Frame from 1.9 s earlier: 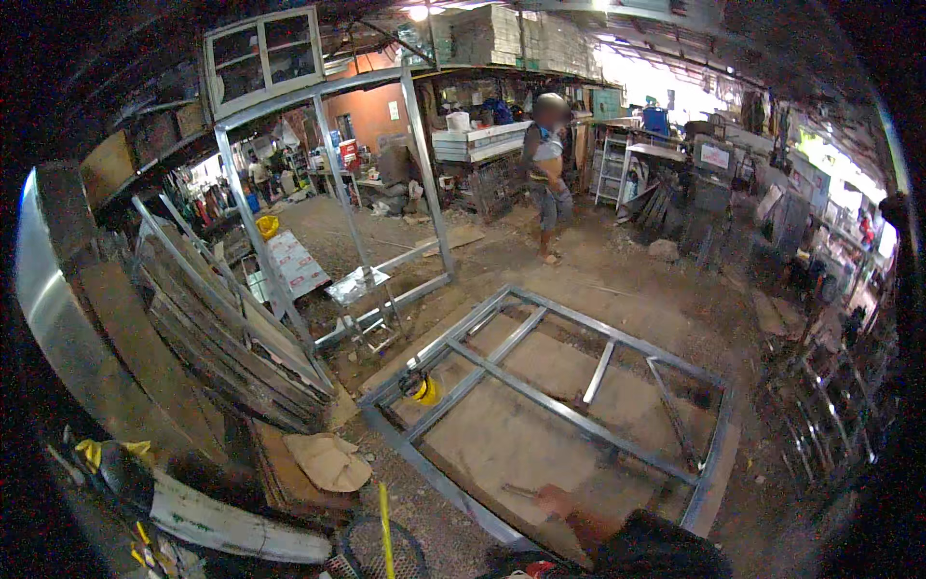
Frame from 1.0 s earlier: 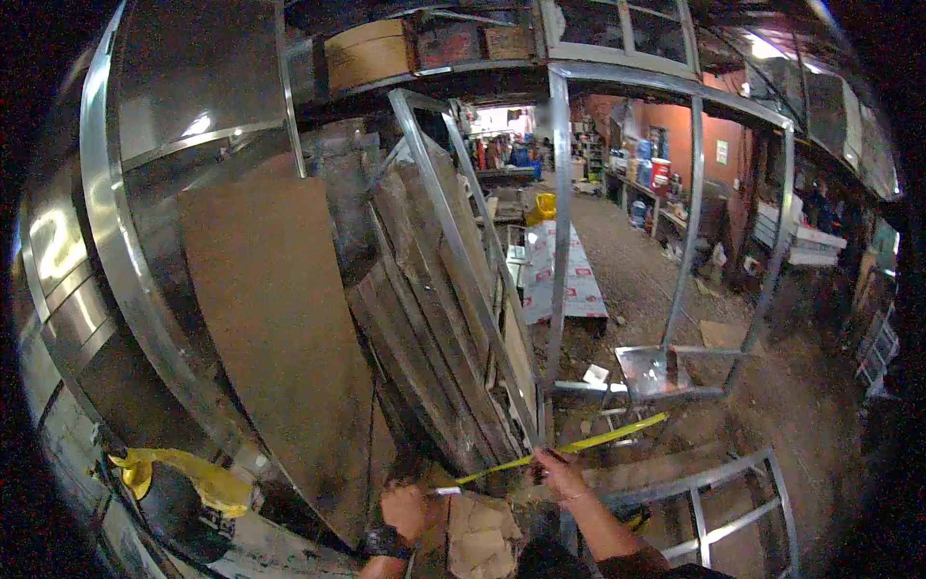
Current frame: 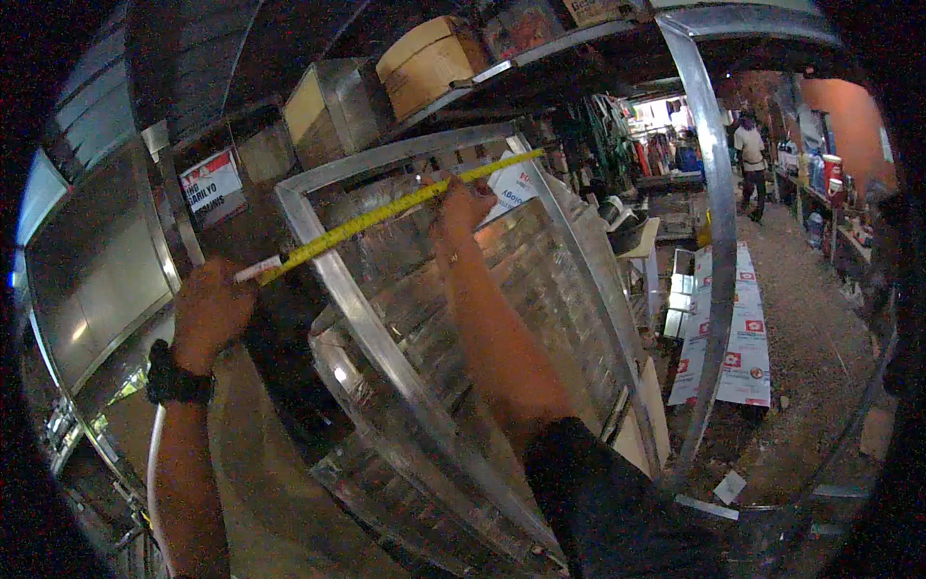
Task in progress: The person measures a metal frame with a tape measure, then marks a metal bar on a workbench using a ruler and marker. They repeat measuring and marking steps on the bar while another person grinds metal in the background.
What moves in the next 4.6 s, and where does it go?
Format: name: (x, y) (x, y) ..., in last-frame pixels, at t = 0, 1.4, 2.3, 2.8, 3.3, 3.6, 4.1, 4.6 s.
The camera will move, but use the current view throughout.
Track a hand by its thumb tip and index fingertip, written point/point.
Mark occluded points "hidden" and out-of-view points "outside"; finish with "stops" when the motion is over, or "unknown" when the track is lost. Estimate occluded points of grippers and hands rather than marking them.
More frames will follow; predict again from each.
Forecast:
yellow and purple tape measure: (383, 214) (376, 176) (386, 211) outside hidden hidden hidden hidden
white marker pen: (258, 269) (285, 201) (297, 256) outside hidden hidden hidden hidden
left hand: (248, 284)/(234, 274) (270, 216)/(259, 211) (286, 275)/(274, 259) outside unknown
right hand: (463, 177)/(473, 177) (459, 146)/(449, 150) (484, 178)/(471, 178) outside unknown

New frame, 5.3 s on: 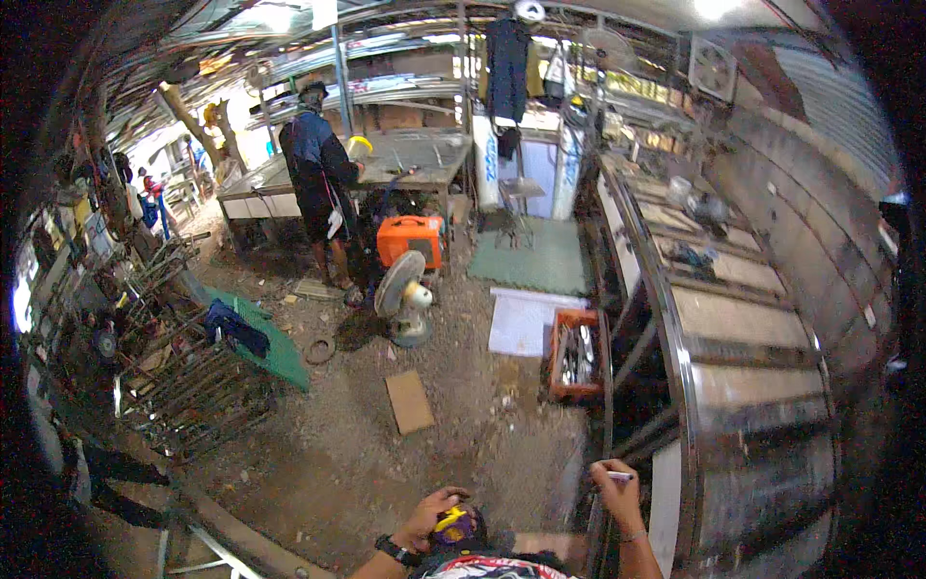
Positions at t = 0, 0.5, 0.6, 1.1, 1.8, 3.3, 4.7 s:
yellow and purple tape measure: (454, 524) (455, 315) (462, 278) (473, 233) hidden hidden hidden
white marker pen: (618, 476) (558, 313) (571, 294) (566, 193) (500, 148) (445, 159) (445, 159)
left hand: (455, 499)/(464, 498) (455, 297)/(458, 302) (464, 262)/(465, 269) (471, 224)/(468, 230) (465, 174)/(457, 172) (452, 171)/(440, 173) (452, 172)/(439, 173)
right hand: (598, 468)/(597, 470) (548, 310)/(549, 311) (562, 292)/(563, 293) (558, 194)/(560, 193) (492, 151)/(494, 150) (441, 162)/(442, 160) (441, 161)/(441, 160)

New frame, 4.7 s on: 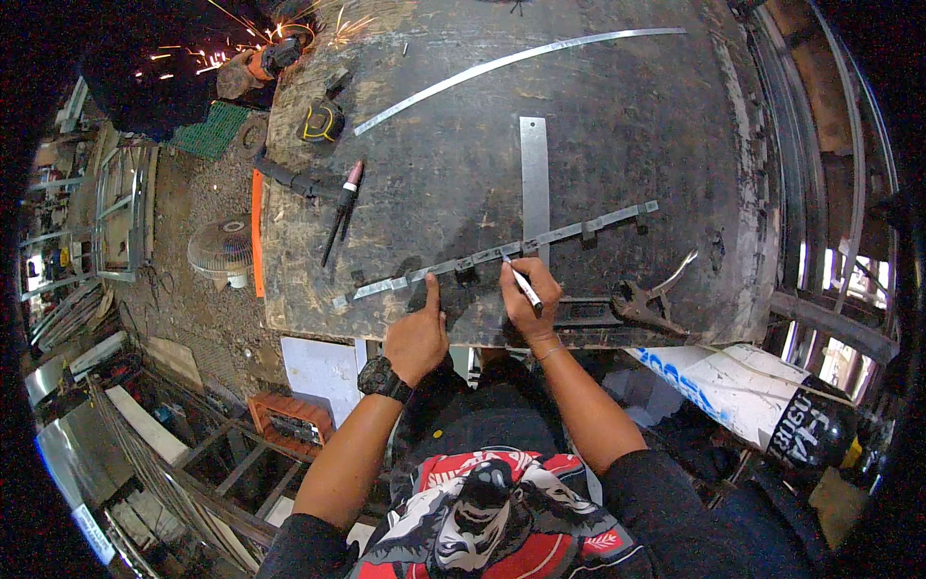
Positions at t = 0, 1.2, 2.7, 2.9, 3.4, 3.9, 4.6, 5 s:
yellow and purple tape measure: hidden hidden (410, 380) (383, 382) (402, 364) (448, 318) (484, 337) (467, 314)
white marker pen: (524, 285) (528, 287) (468, 267) (470, 275) (538, 287) (528, 282) (557, 298) (543, 289)
notched metal bar: (496, 253) (496, 253) (501, 247) (515, 246) (501, 258) (507, 261) (520, 268) (510, 253)
left hand: (441, 320)/(423, 271) (441, 318)/(424, 270) (405, 355)/(405, 353) (379, 358)/(382, 360) (398, 341)/(387, 306) (439, 293)/(429, 267) (475, 314)/(463, 282) (458, 295)/(452, 263)
right hand: (507, 265)/(516, 268) (512, 264)/(521, 267) (470, 270)/(459, 245) (474, 282)/(460, 259) (534, 286)/(533, 257) (534, 279)/(532, 252) (555, 301)/(552, 275) (540, 286)/(543, 263)

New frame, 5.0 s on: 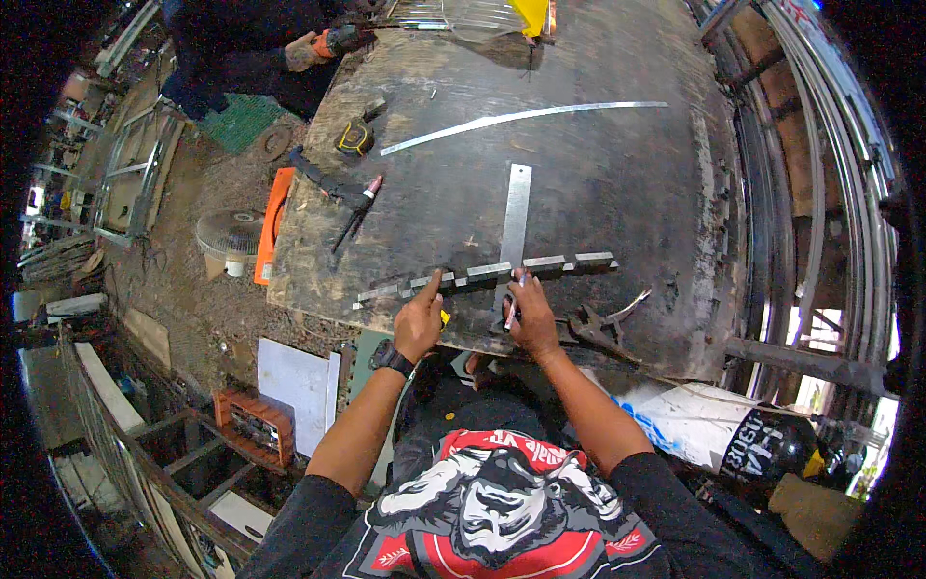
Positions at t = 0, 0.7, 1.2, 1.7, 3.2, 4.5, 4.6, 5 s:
white marker pen: (512, 307) (509, 314) (516, 323) (555, 315) (511, 304) stops
right hand: (510, 305)/(515, 284) (508, 319)/(508, 290) (509, 319)/(512, 297) (542, 301)/(545, 284) (489, 291)/(498, 289) stops

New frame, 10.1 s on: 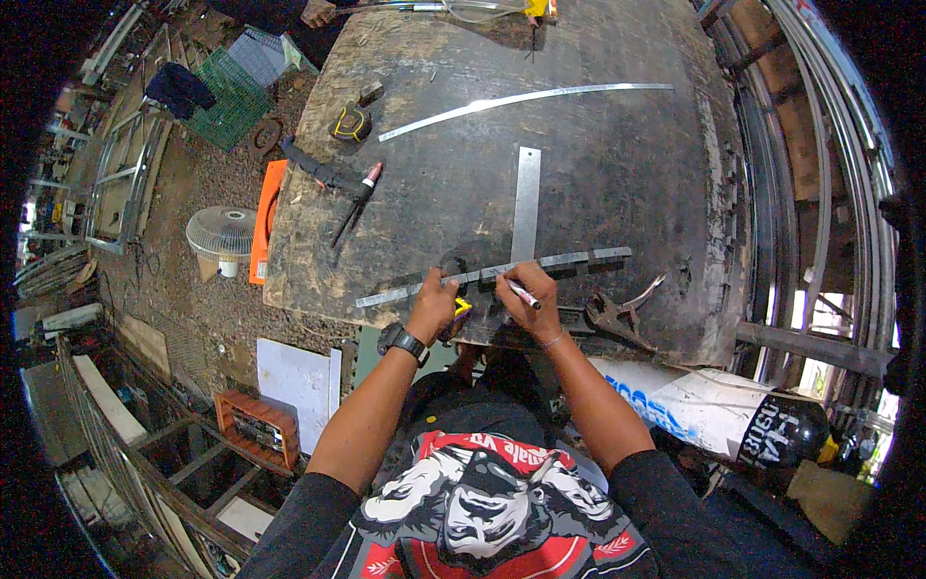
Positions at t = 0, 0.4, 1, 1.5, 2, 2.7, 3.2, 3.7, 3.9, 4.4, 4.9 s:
yellow and purple tape measure: (462, 308) (461, 308) (461, 308) (461, 308) (462, 307) (462, 308) (461, 308) (462, 309) (460, 308) (457, 314) (485, 333)
white marker pen: (524, 294) (522, 294) (527, 295) (523, 296) (523, 293) (521, 293) (520, 293) (531, 293) (544, 297) (549, 313) (504, 355)
left hand: (454, 281)/(444, 277) (454, 280)/(445, 276) (455, 281)/(445, 275) (455, 281)/(445, 274) (454, 281)/(446, 277) (455, 280)/(446, 276) (454, 280)/(446, 278) (454, 280)/(446, 278) (454, 280)/(447, 276) (447, 284)/(437, 263) (467, 308)/(479, 306)
right hand: (501, 280)/(512, 282) (500, 280)/(511, 282) (503, 280)/(513, 282) (503, 278)/(512, 280) (502, 278)/(511, 279) (500, 280)/(512, 281) (504, 278)/(516, 281) (509, 279)/(518, 278) (526, 277)/(534, 272) (535, 293)/(542, 288) (474, 348)/(496, 312)

